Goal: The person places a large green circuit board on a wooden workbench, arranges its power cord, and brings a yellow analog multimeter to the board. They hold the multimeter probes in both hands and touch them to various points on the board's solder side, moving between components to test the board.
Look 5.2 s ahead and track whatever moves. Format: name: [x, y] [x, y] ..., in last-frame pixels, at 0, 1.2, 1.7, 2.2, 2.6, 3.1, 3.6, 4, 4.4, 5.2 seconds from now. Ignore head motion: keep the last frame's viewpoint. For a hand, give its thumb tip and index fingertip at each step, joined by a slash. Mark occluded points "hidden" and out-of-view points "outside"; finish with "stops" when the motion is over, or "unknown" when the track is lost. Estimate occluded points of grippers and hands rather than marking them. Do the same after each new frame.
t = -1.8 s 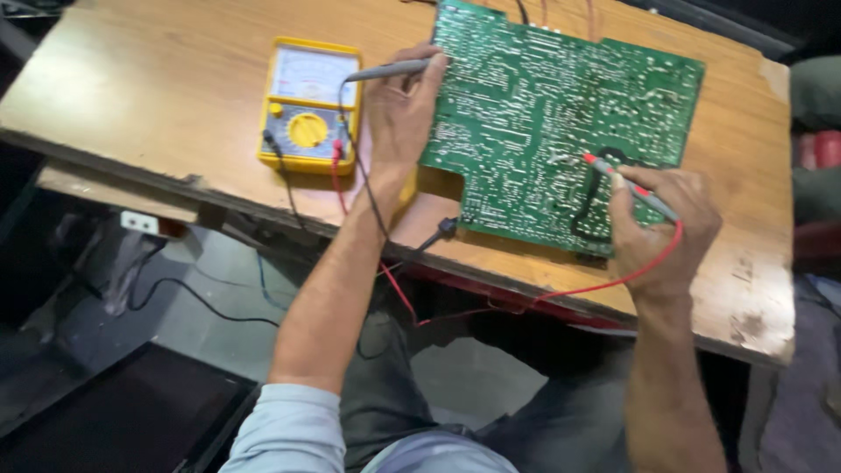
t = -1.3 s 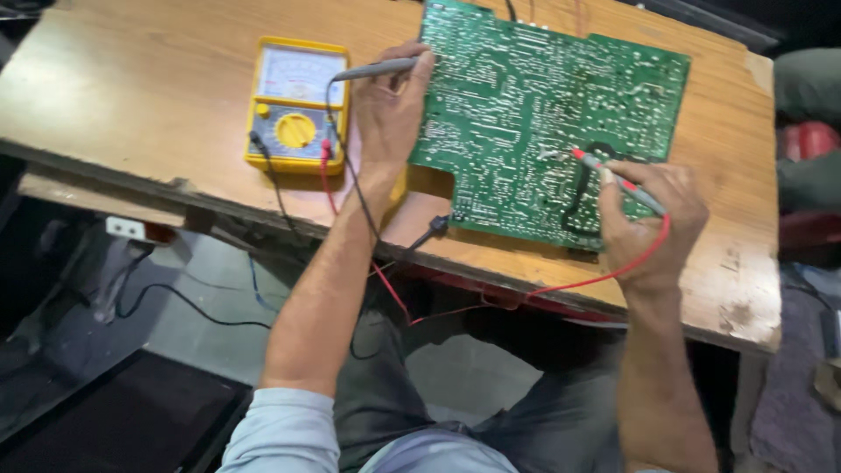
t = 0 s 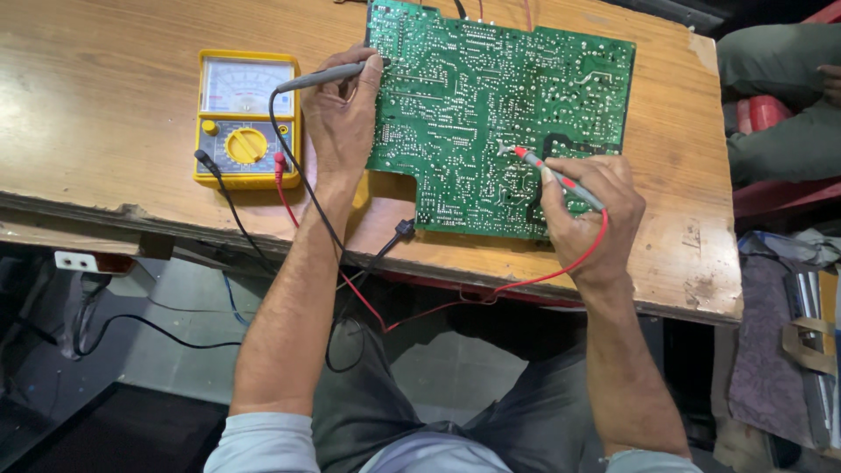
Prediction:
grey test probe with red tip and red lead: [560, 179] [536, 193] [549, 190] [598, 154] [610, 112] [591, 138] stops
grey test probe with black tip and black lead: [328, 75] [325, 76] [324, 79] [322, 78] [316, 80] stops
left hand: [376, 64]/[375, 54] [371, 64]/[370, 57] [371, 64]/[368, 57] stops
right hand: [548, 176]/[551, 164] [527, 193]/[531, 173] [540, 185]/[545, 169] [585, 148]/[587, 147] [595, 110]/[597, 114] [578, 139]/[578, 133] stops

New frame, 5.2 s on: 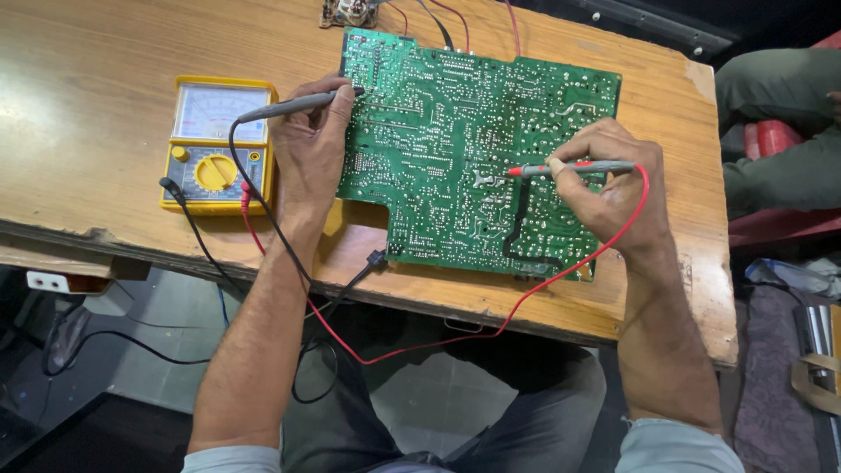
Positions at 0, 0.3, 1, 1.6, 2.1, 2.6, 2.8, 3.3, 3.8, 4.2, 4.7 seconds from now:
grey test probe with red tip and red lead: [572, 168] [574, 169] [582, 158] [587, 155] [583, 156] [580, 152] [594, 143] [581, 146] [578, 147] [572, 136] [545, 111]
right hand: [558, 167]/[556, 165] [562, 168]/[558, 164] [567, 155]/[567, 154] [570, 148]/[572, 152] [566, 150]/[567, 153] [558, 148]/[559, 151] [573, 137]/[574, 141] [564, 142]/[567, 148] [561, 142]/[562, 150] [552, 134]/[557, 144] [532, 118]/[536, 121]

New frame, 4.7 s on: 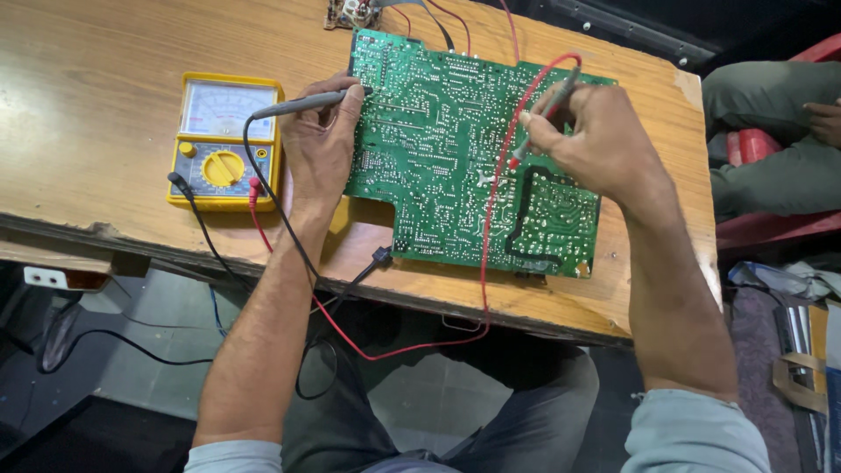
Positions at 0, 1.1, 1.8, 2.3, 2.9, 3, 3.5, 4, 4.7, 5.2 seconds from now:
grey test probe with red tip and red lead: [544, 114] [522, 102] [587, 123] [586, 190] [571, 188] [571, 188] [571, 188] [573, 187] stops
right hand: [531, 121]/[535, 125] [504, 109]/[519, 119] [566, 123]/[571, 124] [574, 184]/[573, 179] [557, 185]/[556, 177] [558, 185]/[557, 177] [558, 183]/[557, 179] [562, 180]/[560, 174] stops

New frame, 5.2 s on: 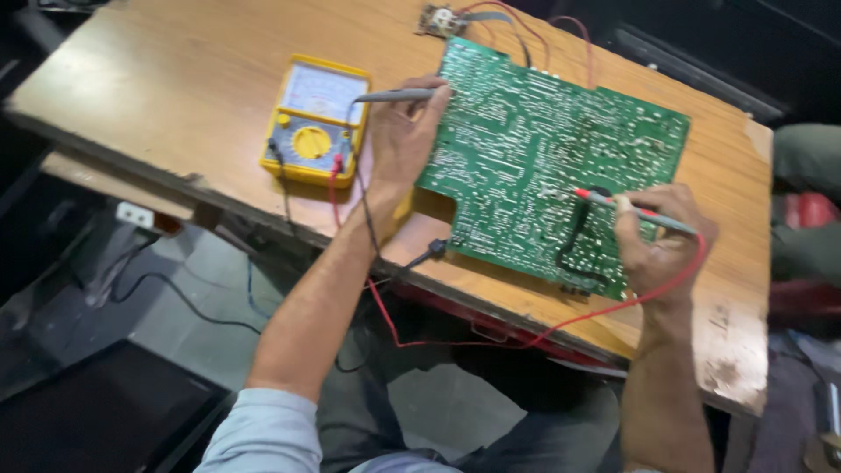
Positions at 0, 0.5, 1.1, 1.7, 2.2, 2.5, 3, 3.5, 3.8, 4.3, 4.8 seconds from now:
grey test probe with red tip and red lead: [636, 212] [622, 215] [613, 213] [619, 211] [728, 211] [728, 220] [713, 208] [710, 214] stops
grey test probe with black tip and black lead: [401, 95] [393, 97] [394, 97] [403, 95] [388, 100] [381, 99] stops
left hand: [445, 94]/[442, 87] [440, 94]/[438, 87] [441, 94]/[440, 87] [447, 95]/[445, 85] [434, 96]/[433, 89] [430, 96]/[430, 90] stops
right hand: [625, 203]/[624, 204] [611, 208]/[610, 201] [601, 208]/[601, 200] [605, 201]/[603, 201] [724, 200]/[718, 195] [728, 209]/[722, 208] [700, 198]/[707, 193] [702, 201]/[702, 203] [699, 202]/[699, 205] [705, 205]/[705, 209] [705, 205]/[705, 208]

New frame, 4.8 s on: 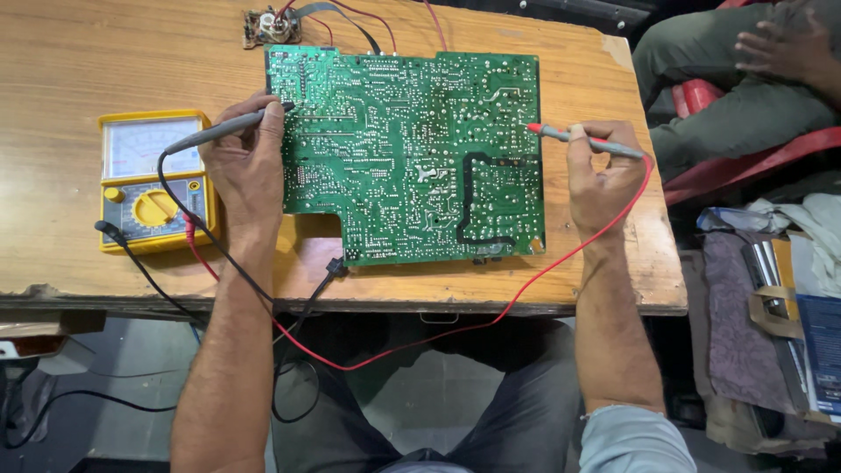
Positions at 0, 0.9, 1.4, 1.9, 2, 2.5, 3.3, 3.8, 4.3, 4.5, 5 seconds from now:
grey test probe with red tip and red lead: [586, 141] [573, 140] [560, 140] [589, 139] [590, 140] [595, 144] [601, 139] [601, 146] [592, 145] stops
right hand: [578, 129]/[579, 132] [564, 133]/[564, 133] [550, 136]/[552, 133] [584, 128]/[584, 129] [583, 129]/[584, 132] [587, 130]/[589, 134] [595, 125]/[595, 130] [593, 131]/[593, 140] [587, 131]/[586, 139] stops

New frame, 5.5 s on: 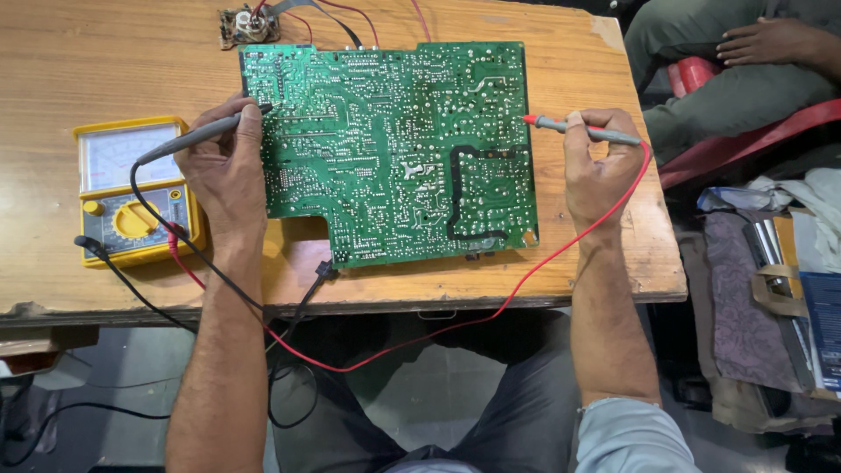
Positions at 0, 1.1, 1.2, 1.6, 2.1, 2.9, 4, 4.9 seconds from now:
grey test probe with red tip and red lead: [583, 129] [578, 122] [580, 122] [586, 133] [585, 132] [582, 135] [577, 133] [555, 131]
right hand: [577, 115]/[576, 122] [573, 113]/[573, 111] [573, 113]/[572, 111] [579, 118]/[579, 122] [578, 117]/[579, 122] [575, 120]/[573, 125] [568, 120]/[568, 124] [543, 124]/[546, 120]

